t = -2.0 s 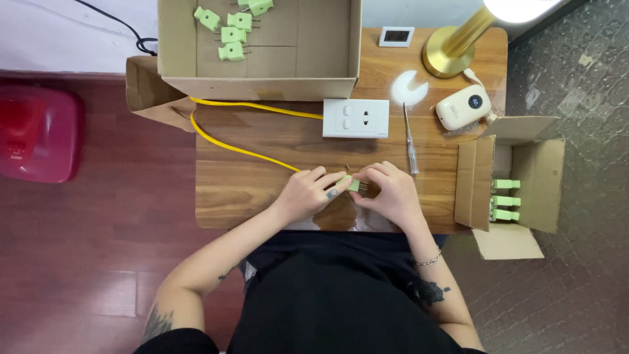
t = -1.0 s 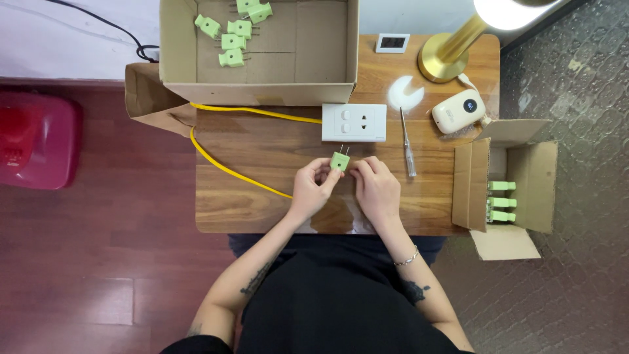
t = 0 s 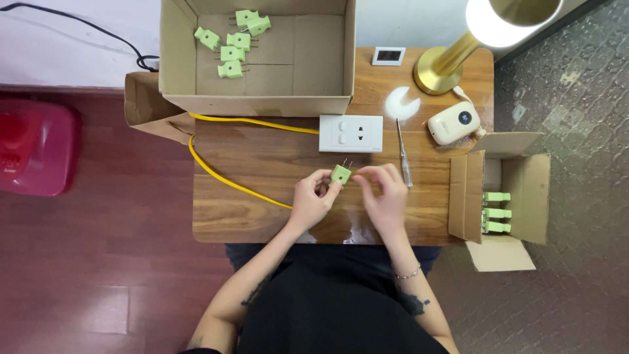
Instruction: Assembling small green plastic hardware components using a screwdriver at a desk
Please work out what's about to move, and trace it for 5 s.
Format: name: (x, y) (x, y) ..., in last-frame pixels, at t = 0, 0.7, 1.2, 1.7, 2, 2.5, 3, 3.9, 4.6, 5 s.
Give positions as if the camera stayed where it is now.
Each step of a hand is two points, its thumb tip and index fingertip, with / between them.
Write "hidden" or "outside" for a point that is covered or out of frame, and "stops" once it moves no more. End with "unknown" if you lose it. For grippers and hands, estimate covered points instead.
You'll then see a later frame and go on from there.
clear-handled screwdriver: (403, 157) (407, 174) (373, 197) stops
right hand: (355, 175)/(358, 173) (412, 186)/(420, 187) (384, 210)/(381, 204) (385, 210)/(375, 207) (379, 210)/(374, 204) (376, 204)/(374, 189) (383, 211)/(376, 195) (382, 196)/(376, 181) (378, 194)/(379, 179) (377, 200)/(381, 201)

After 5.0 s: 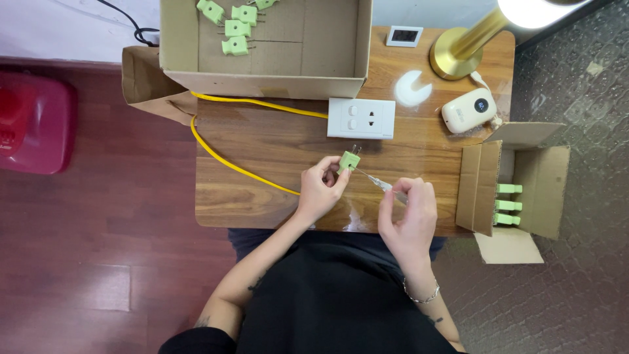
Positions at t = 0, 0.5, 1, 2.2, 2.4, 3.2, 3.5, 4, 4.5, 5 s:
green plug with yellow cable: (349, 161) (348, 162) (348, 162) (350, 163) (349, 161) (350, 160) (352, 163) (365, 158) (379, 125) (376, 116)
clear-handled screwdriver: (384, 186) (385, 188) (384, 189) (387, 190) (388, 190) (427, 162) (422, 162) (423, 169) stops
left hand: (345, 173)/(345, 163) (346, 173)/(345, 162) (345, 173)/(345, 163) (345, 174)/(345, 165) (345, 174)/(345, 165) (347, 172)/(345, 160) (350, 173)/(346, 162) (354, 181)/(359, 159) (352, 177)/(362, 164) (344, 145)/(341, 125)
right hand: (389, 190)/(393, 191) (384, 191)/(387, 187) (384, 191)/(389, 194) (383, 190)/(390, 195) (384, 188)/(393, 195) (423, 172)/(433, 168) (419, 173)/(427, 164) (356, 172)/(348, 167) (371, 128)/(374, 119) (370, 118)/(373, 108)

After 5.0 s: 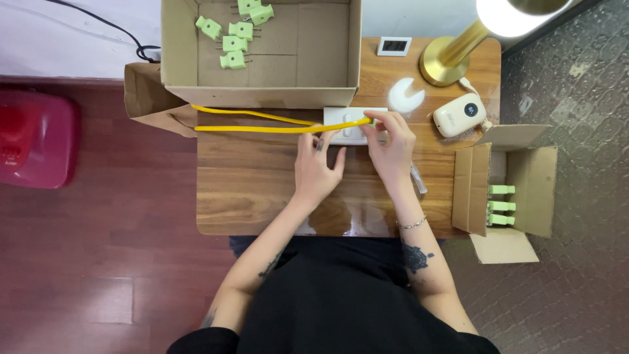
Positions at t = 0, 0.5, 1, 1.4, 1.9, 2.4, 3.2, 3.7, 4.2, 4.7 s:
left hand: (340, 150)/(336, 131) (353, 145)/(344, 122) (356, 148)/(347, 125) (355, 146)/(345, 134) (353, 146)/(337, 117) stops

